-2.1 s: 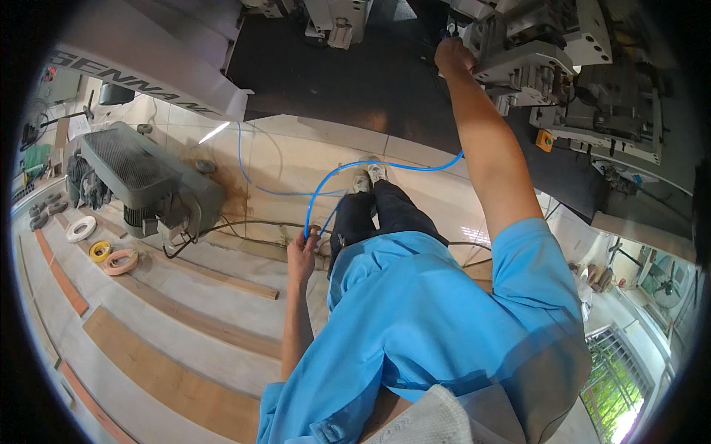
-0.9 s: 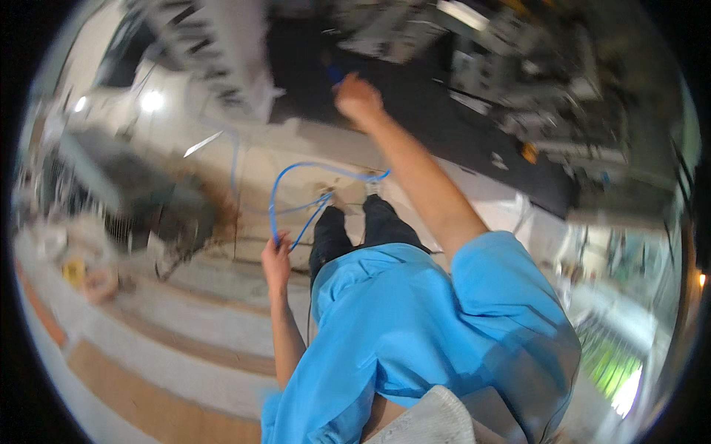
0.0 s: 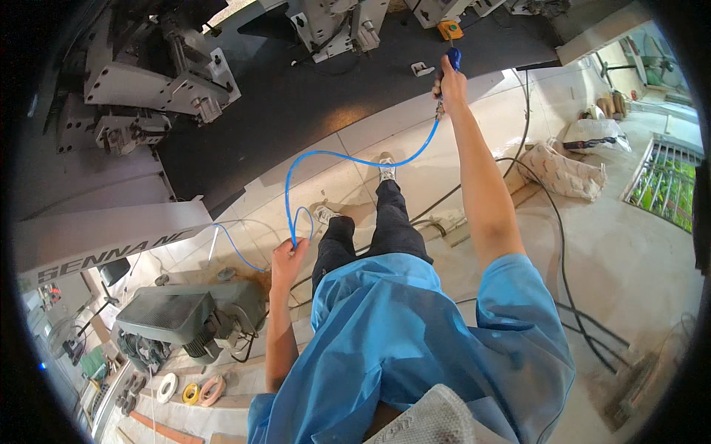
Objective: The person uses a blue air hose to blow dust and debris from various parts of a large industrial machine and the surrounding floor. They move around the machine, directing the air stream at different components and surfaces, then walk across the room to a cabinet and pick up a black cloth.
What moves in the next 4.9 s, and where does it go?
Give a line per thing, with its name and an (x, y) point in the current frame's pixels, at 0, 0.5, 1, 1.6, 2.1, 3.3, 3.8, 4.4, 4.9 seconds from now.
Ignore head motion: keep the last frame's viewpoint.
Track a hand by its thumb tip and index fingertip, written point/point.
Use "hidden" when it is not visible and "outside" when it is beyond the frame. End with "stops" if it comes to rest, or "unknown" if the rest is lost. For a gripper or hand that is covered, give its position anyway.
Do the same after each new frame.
blue air blow gun: (453, 61) (414, 9) (403, 5) (384, 23) (379, 12) (401, 15) (451, 108) (315, 112) (289, 76)
blue air hose: (322, 152) (382, 137) (367, 121) (366, 133) (377, 134) (386, 136) (363, 184) (309, 220) (306, 208)
left hand: (305, 242)/(305, 244) (375, 227)/(372, 230) (369, 213)/(368, 217) (371, 224)/(368, 225) (376, 222)/(373, 223) (376, 218)/(373, 222) (338, 244)/(336, 248) (312, 284)/(315, 284) (324, 282)/(325, 281)
right hand: (443, 55)/(440, 76) (408, 14)/(422, 21) (395, 6)/(407, 25) (382, 28)/(391, 35) (380, 21)/(385, 26) (400, 18)/(409, 23) (446, 109)/(449, 126) (315, 124)/(330, 125) (294, 88)/(301, 85)

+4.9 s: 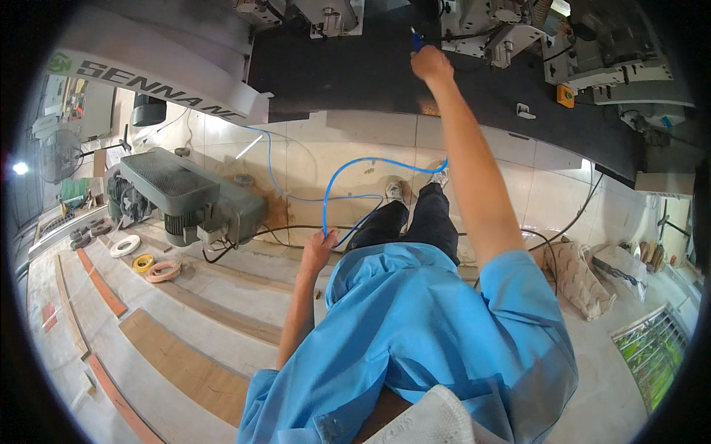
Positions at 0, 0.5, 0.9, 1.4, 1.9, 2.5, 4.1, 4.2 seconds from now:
blue air blow gun: (418, 43) (396, 7) (422, 14) (416, 14) (388, 40) (300, 75) (547, 57) (547, 55)
blue air hose: (360, 160) (357, 152) (354, 148) (345, 141) (355, 164) (341, 173) (457, 136) (457, 134)
left hand: (335, 233)/(335, 233) (337, 235)/(339, 233) (337, 234)/(338, 231) (340, 234)/(340, 233) (341, 239)/(342, 240) (338, 247)/(339, 246) (425, 233)/(420, 229) (429, 234)/(425, 231)
right hand: (416, 54)/(422, 57) (389, 16)/(402, 20) (412, 21)/(428, 26) (402, 22)/(410, 38) (382, 52)/(399, 59) (317, 84)/(321, 79) (540, 58)/(536, 66) (540, 54)/(534, 62)

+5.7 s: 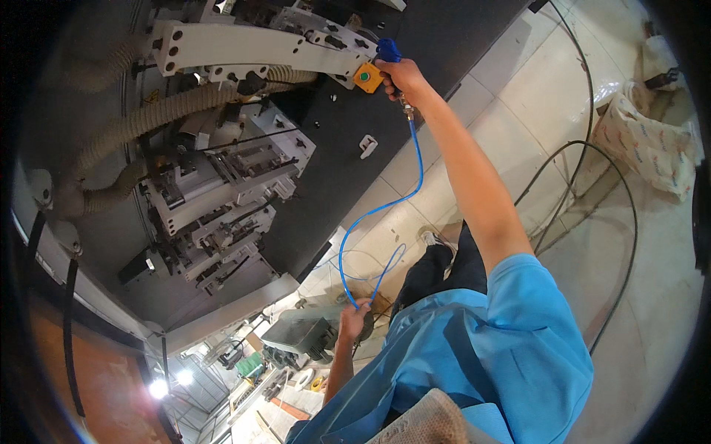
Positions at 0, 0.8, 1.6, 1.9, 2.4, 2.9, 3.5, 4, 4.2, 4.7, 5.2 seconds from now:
blue air blow gun: (388, 52) (371, 29) (319, 111) (274, 137) (259, 78) (384, 61) (499, 78) outside outside outside outside
blue air hose: (373, 211) (363, 198) (389, 234) (385, 220) (367, 182) (383, 193) (426, 180) (472, 111) (487, 117) (516, 77) (499, 42)
left hand: (366, 306)/(369, 301) (372, 299)/(373, 295) (377, 299)/(379, 294) (384, 297)/(386, 292) (374, 278)/(377, 274) (368, 272)/(371, 266) (379, 236)/(384, 230) (452, 223)/(455, 218) (444, 207)/(445, 201) (506, 197)/(505, 191) (548, 185)/(543, 181)
right hand: (376, 63)/(384, 76) (361, 48)/(373, 62) (320, 132)/(341, 131) (281, 161)/(300, 148) (252, 118)/(282, 101) (381, 95)/(398, 107) (493, 91)/(498, 105) (553, 3)/(559, 14) outside outside outside

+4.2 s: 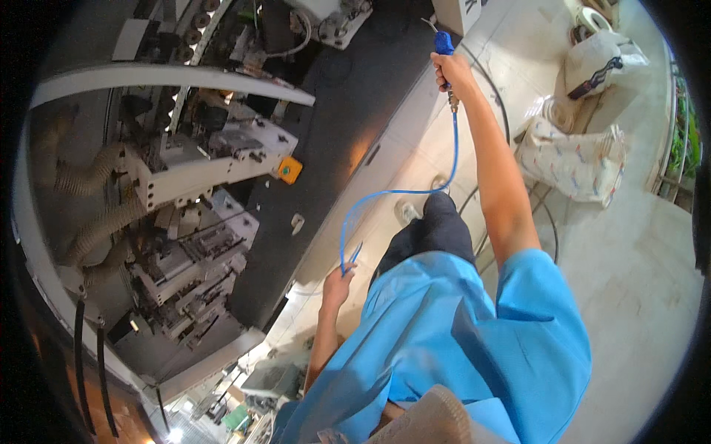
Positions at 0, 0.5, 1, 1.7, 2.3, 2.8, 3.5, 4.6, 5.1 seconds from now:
blue air blow gun: (443, 44) outside outside outside outside (429, 55) (338, 44) (326, 50) (321, 58)
blue air hose: (382, 192) (407, 152) (389, 126) (409, 137) (393, 137) (422, 190) (421, 173) (386, 159) (382, 168)
left hand: (353, 270)/(355, 264) (394, 259)/(395, 254) (423, 247)/(421, 243) (433, 254)/(431, 252) (433, 253)/(431, 248) (438, 274)/(438, 267) (449, 276)/(445, 270) (458, 238)/(455, 233) (460, 242)/(458, 237)
right hand: (430, 51)/(436, 63) (401, 3)/(409, 11) outside outside outside/(387, 6) (422, 64)/(434, 67) (349, 52)/(358, 54) (326, 57)/(337, 59) (322, 64)/(328, 64)

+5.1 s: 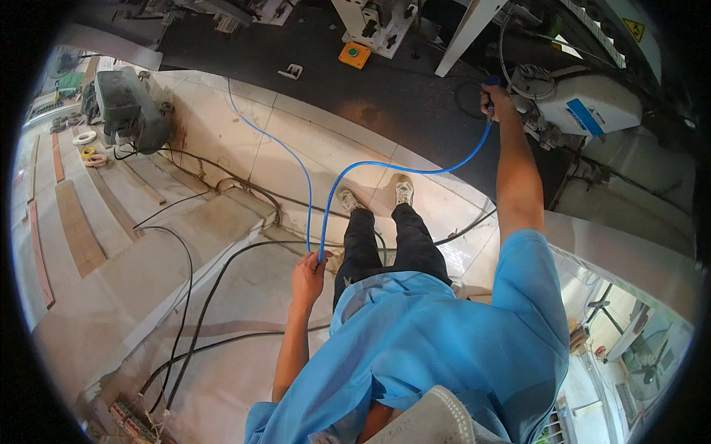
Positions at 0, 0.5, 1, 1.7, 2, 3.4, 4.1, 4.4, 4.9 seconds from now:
blue air blow gun: (491, 84) (496, 85) (489, 136) (433, 72) (429, 51) (307, 19) (357, 6) (352, 5) (335, 16)
blue air hose: (375, 163) (369, 150) (346, 170) (305, 169) (314, 162) (241, 121) (260, 110) (263, 109) (233, 112)
left hand: (324, 260)/(328, 256) (324, 254)/(328, 251) (299, 247)/(303, 243) (254, 246)/(257, 242) (255, 239)/(259, 235) (197, 183)/(200, 181) (207, 166)/(211, 161) (207, 166)/(211, 158) (191, 158)/(195, 153)
right hand: (484, 83)/(484, 92) (478, 82)/(476, 92) (473, 134)/(468, 146) (419, 77)/(416, 91) (420, 58)/(421, 70) (301, 26)/(316, 25) (358, 7)/(368, 10) (355, 12)/(366, 3) (330, 31)/(343, 23)

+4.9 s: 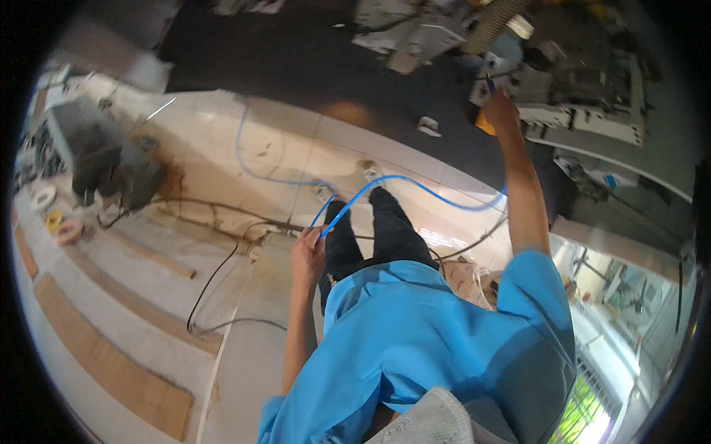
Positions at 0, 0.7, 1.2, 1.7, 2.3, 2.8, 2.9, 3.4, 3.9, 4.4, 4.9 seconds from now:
blue air blow gun: (491, 87) (309, 68) (329, 5) (294, 23) (181, 16) (264, 57) (310, 40) (341, 6) (397, 115) (447, 102) (467, 85)
blue air hose: (391, 176) (277, 181) (247, 148) (226, 157) (191, 155) (223, 174) (230, 178) (245, 156) (267, 189) (319, 162) (346, 171)
left hand: (321, 236)/(327, 230) (249, 258)/(250, 251) (221, 242)/(222, 235) (203, 235)/(204, 229) (199, 241)/(198, 232) (194, 238)/(193, 229) (194, 235)/(194, 226) (196, 224)/(198, 216) (205, 222)/(208, 216) (240, 217)/(243, 213) (268, 238)/(270, 234)
right hand: (489, 102)/(495, 95) (320, 88)/(326, 78) (328, 26)/(344, 15) (290, 38)/(305, 29) (185, 18)/(195, 6) (271, 61)/(281, 51) (312, 48)/(324, 40) (341, 22)/(356, 11) (390, 123)/(406, 127) (435, 104)/(437, 115) (454, 92)/(467, 94)

